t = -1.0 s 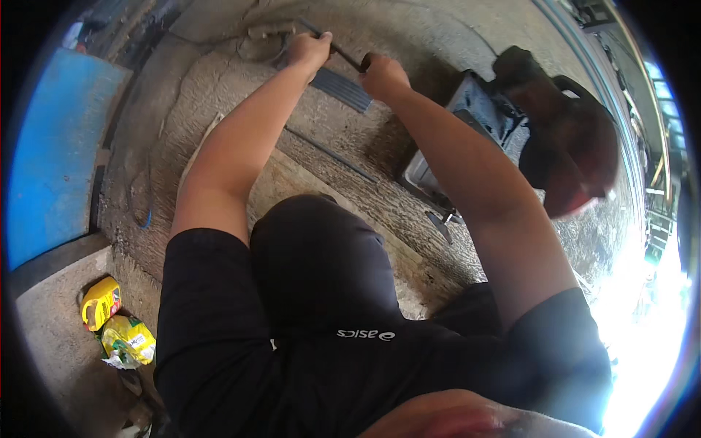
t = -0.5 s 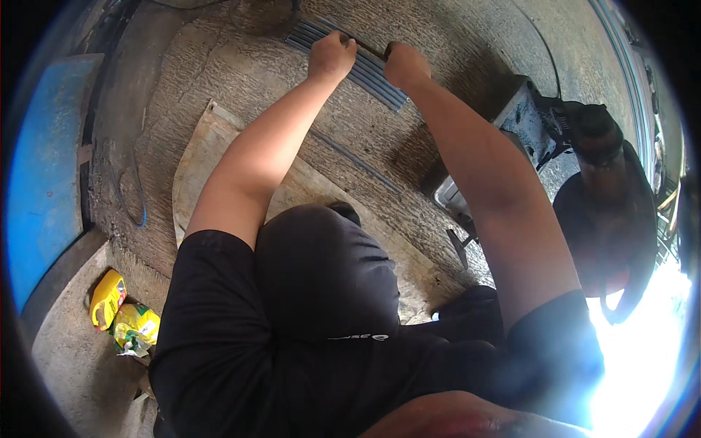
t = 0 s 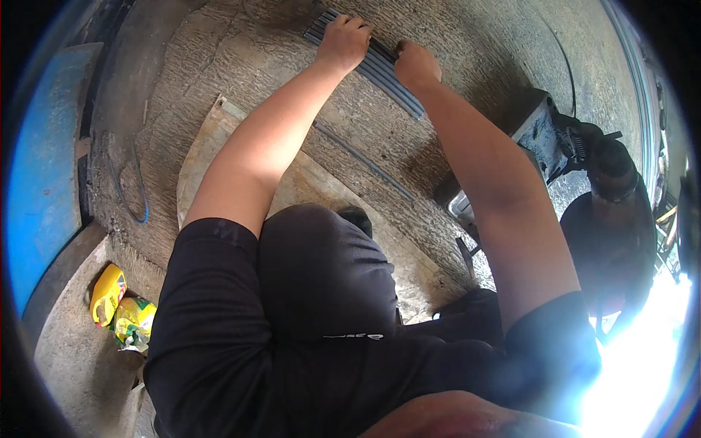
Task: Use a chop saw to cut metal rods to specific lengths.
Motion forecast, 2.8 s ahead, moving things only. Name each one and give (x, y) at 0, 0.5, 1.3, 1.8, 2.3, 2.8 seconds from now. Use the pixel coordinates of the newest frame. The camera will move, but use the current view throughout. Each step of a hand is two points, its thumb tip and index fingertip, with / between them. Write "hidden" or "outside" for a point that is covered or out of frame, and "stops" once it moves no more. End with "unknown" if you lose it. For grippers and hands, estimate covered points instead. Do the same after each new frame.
short gray metal rod: (365, 160) (365, 160) (365, 160) (365, 160) (364, 158) (394, 144)
left hand: (368, 34)/(368, 25) (366, 32)/(359, 27) (361, 32)/(357, 30) (375, 89)/(365, 85) (356, 133)/(349, 154) (357, 119)/(363, 133)
right hand: (404, 60)/(402, 50) (406, 59)/(401, 53) (406, 68)/(410, 61) (379, 96)/(383, 101) (383, 157)/(374, 166) (402, 139)/(392, 147)

